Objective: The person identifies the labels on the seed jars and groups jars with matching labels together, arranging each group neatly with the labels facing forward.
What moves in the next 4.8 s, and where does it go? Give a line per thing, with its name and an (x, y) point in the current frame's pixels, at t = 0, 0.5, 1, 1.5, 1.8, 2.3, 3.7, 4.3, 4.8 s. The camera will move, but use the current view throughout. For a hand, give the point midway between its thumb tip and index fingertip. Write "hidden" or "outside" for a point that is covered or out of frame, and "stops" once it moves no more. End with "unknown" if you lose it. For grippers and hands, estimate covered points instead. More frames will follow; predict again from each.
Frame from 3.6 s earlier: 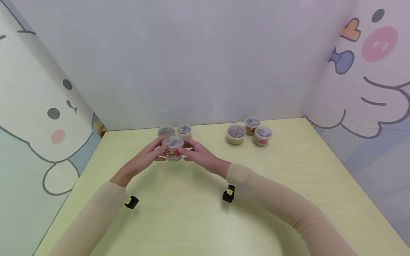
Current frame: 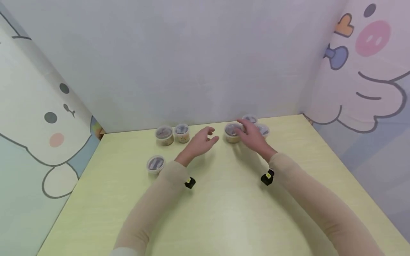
seed jar with yellow label: (233, 133) (233, 133) (232, 134) (233, 133) (232, 134) (233, 133) (220, 131) (214, 132) (214, 132)
left hand: (216, 133) (225, 127) (227, 127) (227, 128) (227, 128) (227, 128) (212, 123) (206, 125) (205, 124)
right hand: (237, 124) (242, 127) (240, 128) (240, 128) (240, 128) (240, 127) (229, 125) (223, 126) (222, 126)

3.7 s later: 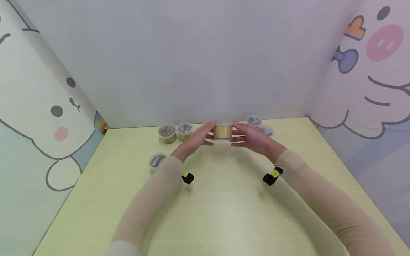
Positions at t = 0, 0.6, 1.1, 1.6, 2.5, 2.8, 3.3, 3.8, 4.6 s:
seed jar with yellow label: (223, 132) (217, 132) (217, 132) (216, 131) (216, 130) (216, 129) (215, 130) (215, 131) (213, 128)
left hand: (216, 123) (209, 124) stops
right hand: (232, 125) (226, 126) (226, 126) (224, 125) (224, 121) (224, 121) (223, 121) (223, 121) (219, 118)

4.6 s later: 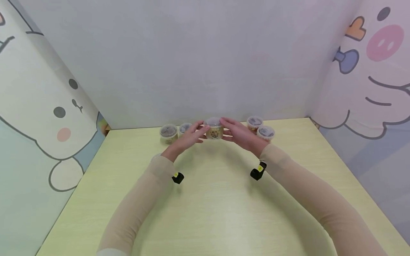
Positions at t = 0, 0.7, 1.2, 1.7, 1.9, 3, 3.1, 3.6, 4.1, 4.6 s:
seed jar with yellow label: (214, 129) (207, 126) (205, 129) stops
left hand: (208, 124) (203, 128) (199, 128) (198, 129) (198, 128) (198, 128) (198, 128) (200, 128) (216, 129) (247, 127)
right hand: (220, 119) (212, 119) (210, 122) stops

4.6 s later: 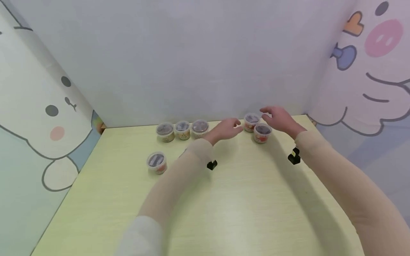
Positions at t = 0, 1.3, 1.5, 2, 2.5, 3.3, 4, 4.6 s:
seed jar with red label: (262, 133) (262, 133) (261, 133) (262, 133) (261, 133) (235, 132) (209, 135) (207, 137)
left hand: (243, 125) (260, 129) unknown
right hand: (263, 112) (269, 125) (269, 125) (269, 125) (270, 126) (244, 126) (218, 129) (215, 130)

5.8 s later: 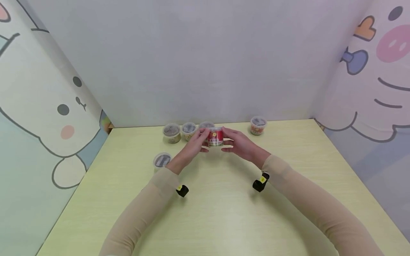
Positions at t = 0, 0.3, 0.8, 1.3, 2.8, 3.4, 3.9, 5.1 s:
seed jar with red label: (215, 137) (214, 137) (212, 138) (200, 141) (183, 162) stops
left hand: (209, 130) (209, 129) (206, 130) (195, 137) (176, 163) (176, 164) (187, 150) (255, 121)
right hand: (220, 129) (219, 129) (218, 130) (204, 133) (184, 158) (184, 158) (200, 140) (273, 117)

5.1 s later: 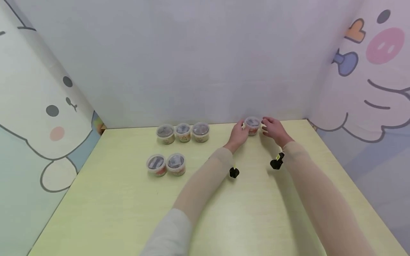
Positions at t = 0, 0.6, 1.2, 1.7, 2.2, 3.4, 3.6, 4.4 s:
seed jar with red label: (252, 126) (252, 126) (252, 126) (251, 126) (249, 129) (215, 140) (211, 142) (208, 145)
left hand: (248, 122) (249, 122) (249, 123) (248, 123) (246, 123) (209, 131) (204, 136) (203, 140)
right hand: (266, 117) (262, 119) (261, 120) (260, 119) (257, 122) (223, 130) (217, 133) (213, 136)

